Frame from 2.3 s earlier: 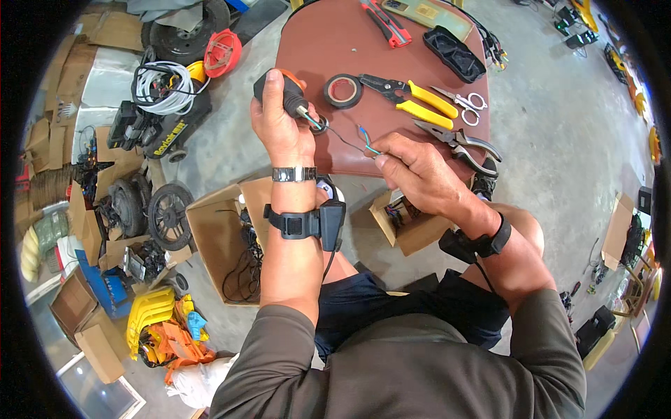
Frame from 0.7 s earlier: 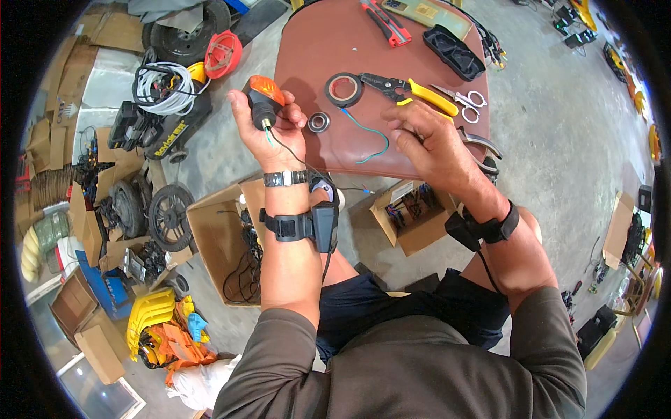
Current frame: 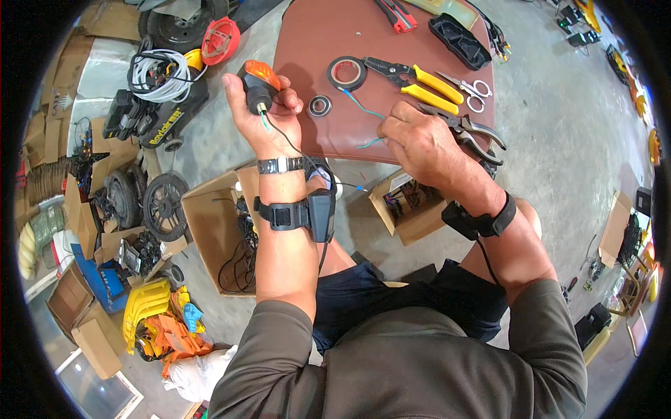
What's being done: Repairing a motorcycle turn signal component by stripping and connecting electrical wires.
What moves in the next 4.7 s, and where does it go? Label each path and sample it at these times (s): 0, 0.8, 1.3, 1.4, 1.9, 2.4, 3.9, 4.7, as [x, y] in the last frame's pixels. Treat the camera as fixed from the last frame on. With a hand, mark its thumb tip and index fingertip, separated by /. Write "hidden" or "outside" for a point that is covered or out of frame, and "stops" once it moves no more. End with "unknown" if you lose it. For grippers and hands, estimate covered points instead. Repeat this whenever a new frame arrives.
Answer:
black and orange turn signal: [259, 86] [269, 79] [274, 75] [281, 72] [286, 71] [286, 71] [322, 85] [390, 114]
teal wire with blue connector: [377, 117] [358, 127] [362, 118] [371, 113] [374, 108] [374, 109] [415, 81] [430, 85]
left hand: [217, 84]/[262, 70] [240, 68]/[268, 68] [262, 57]/[270, 63] [270, 55]/[276, 61] [280, 56]/[277, 59] [284, 54]/[278, 57] [334, 74]/[301, 73] [409, 105]/[400, 90]
right hand: [398, 141]/[391, 139] [392, 143]/[388, 137] [393, 135]/[390, 131] [390, 130]/[388, 123] [388, 125]/[390, 118] [387, 126]/[389, 119] [404, 96]/[404, 94] [423, 96]/[423, 90]

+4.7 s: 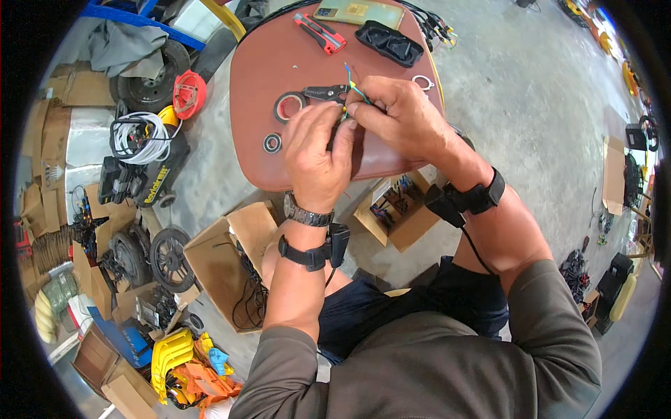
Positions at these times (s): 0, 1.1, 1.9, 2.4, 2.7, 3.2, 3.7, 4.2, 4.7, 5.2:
black and orange turn signal: [332, 136] [314, 188] [322, 193] [302, 182] [299, 180] [311, 186] [314, 188] [322, 195] [322, 194] hidden
teal wire with blue connector: [363, 96] [332, 87] [343, 88] [343, 88] [343, 88] [343, 88] [343, 88] [343, 88] [343, 88] [335, 75]
black and grey needle-nose pliers: [424, 130] [424, 130] [424, 130] [424, 130] [399, 126] [403, 129] [360, 136] stops
left hand: [348, 122]/[335, 111] [319, 148]/[325, 153] [340, 159]/[340, 163] [306, 144]/[310, 144] [298, 141]/[304, 140] [317, 150]/[320, 150] [320, 153]/[324, 152] [335, 159]/[335, 162] [338, 155]/[339, 156] unknown
right hand: [358, 109]/[359, 103] [345, 103]/[328, 97] [346, 142]/[349, 143] [389, 113]/[387, 104] [399, 132]/[397, 111] [410, 144]/[410, 116] [396, 103]/[388, 91] [379, 111]/[375, 89] [375, 107]/[371, 85] [384, 91]/[372, 81]

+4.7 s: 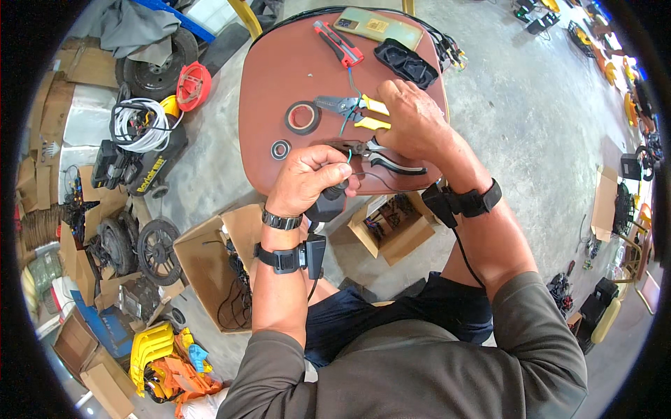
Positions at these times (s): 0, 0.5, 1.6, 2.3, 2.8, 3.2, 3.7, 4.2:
black and orange turn signal: [327, 204] hidden [316, 192] [311, 191] [303, 185] stops
teal wire with blue connector: [358, 96] [356, 91] [355, 81] [324, 111] stops
yellow-handled wire stripper: [361, 109] [364, 101] [382, 80] [378, 113] [368, 148] [364, 142] [359, 133] [355, 133]
right hand: [385, 124]/[384, 102] [397, 110]/[387, 100] [395, 111]/[389, 100] [393, 124]/[385, 118] [384, 160]/[381, 156] [386, 158]/[383, 146] [393, 149]/[376, 129] [392, 150]/[370, 130]

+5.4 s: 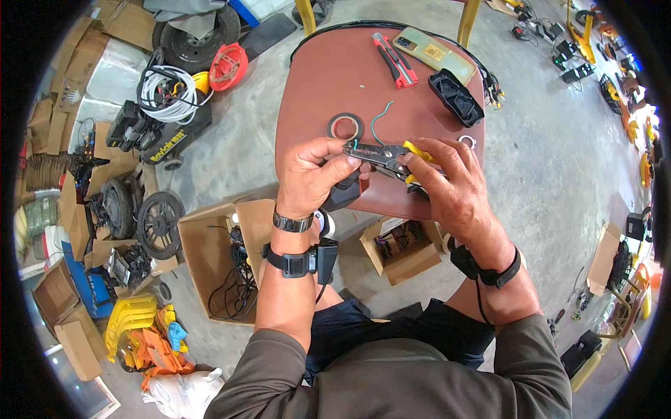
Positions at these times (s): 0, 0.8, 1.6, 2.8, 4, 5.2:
black and orange turn signal: [342, 193] [345, 192] [350, 195] [369, 204] [364, 212] [354, 184]
yellow-handled wire stripper: [396, 159] [398, 160] [408, 169] [421, 181] [505, 142] [424, 175]
left hand: [354, 159]/[357, 156] [357, 163]/[359, 159] [363, 163]/[366, 161] [380, 180]/[386, 173] [373, 179]/[381, 157] [387, 192]/[379, 138]
right hand: [422, 180]/[410, 157] [424, 182]/[410, 157] [420, 186]/[413, 153] [432, 190]/[428, 162] [475, 162]/[477, 134] [434, 184]/[429, 153]

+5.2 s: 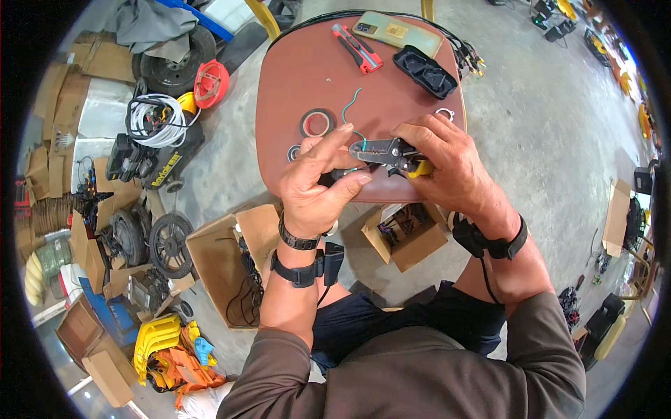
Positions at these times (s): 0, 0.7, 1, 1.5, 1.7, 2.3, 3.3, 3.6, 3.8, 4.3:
black and orange turn signal: [330, 178] [332, 180] [331, 180] [329, 180] [329, 180] [333, 176] [339, 160] [356, 137] [355, 134] [342, 127]
teal wire with blue connector: [344, 115] [344, 115] [344, 115] [344, 115] [344, 115] [344, 115] [344, 115] [344, 115] [344, 115] [355, 90]
yellow-handled wire stripper: [401, 157] [399, 160] [399, 160] [397, 159] [396, 159] [397, 142] [405, 108] [405, 109] [407, 103] [407, 94]
left hand: [366, 180]/[346, 128] [366, 177]/[359, 149] [367, 175]/[360, 155] [367, 174]/[358, 158] [366, 174]/[358, 159] [368, 178]/[344, 139] [355, 138]/[345, 126] [384, 134]/[366, 114] [381, 127]/[364, 111] [347, 99]/[332, 98]
right hand: [415, 164]/[401, 133] [411, 159]/[394, 133] [412, 157]/[393, 132] [413, 161]/[390, 133] [412, 162]/[389, 132] [409, 154]/[394, 119] [423, 119]/[411, 105] [421, 117]/[419, 114] [417, 113]/[418, 105] [414, 108]/[418, 102]

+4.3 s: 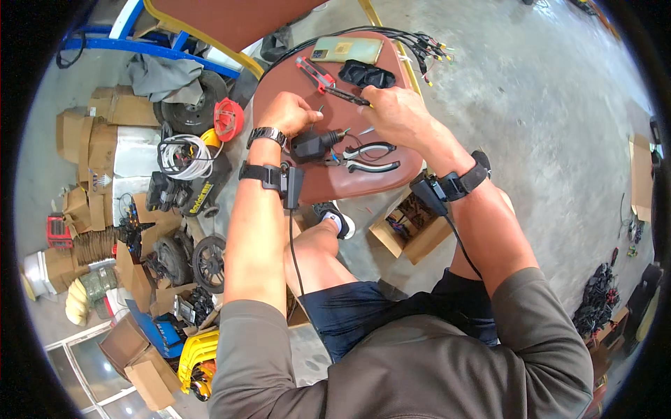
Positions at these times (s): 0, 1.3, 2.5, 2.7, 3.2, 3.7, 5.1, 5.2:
teal wire with blue connector: [320, 109] [322, 184] [329, 151] stops
yellow-handled wire stripper: [359, 101] [355, 143] [350, 140] [348, 141] [348, 140] [353, 143] [346, 146] [346, 146]
left hand: [319, 117]/[309, 119] [316, 151]/[325, 142] [327, 150]/[334, 153] [326, 150]/[334, 151] [327, 152]/[326, 151] [329, 152]/[328, 150] [336, 155]/[336, 152] [336, 155]/[336, 152]
right hand: [366, 110]/[372, 104] [365, 154]/[348, 130] [369, 148]/[344, 124] [366, 152]/[342, 124] [370, 152]/[341, 121] [375, 148]/[347, 122] [366, 149]/[343, 133] [365, 151]/[342, 134]

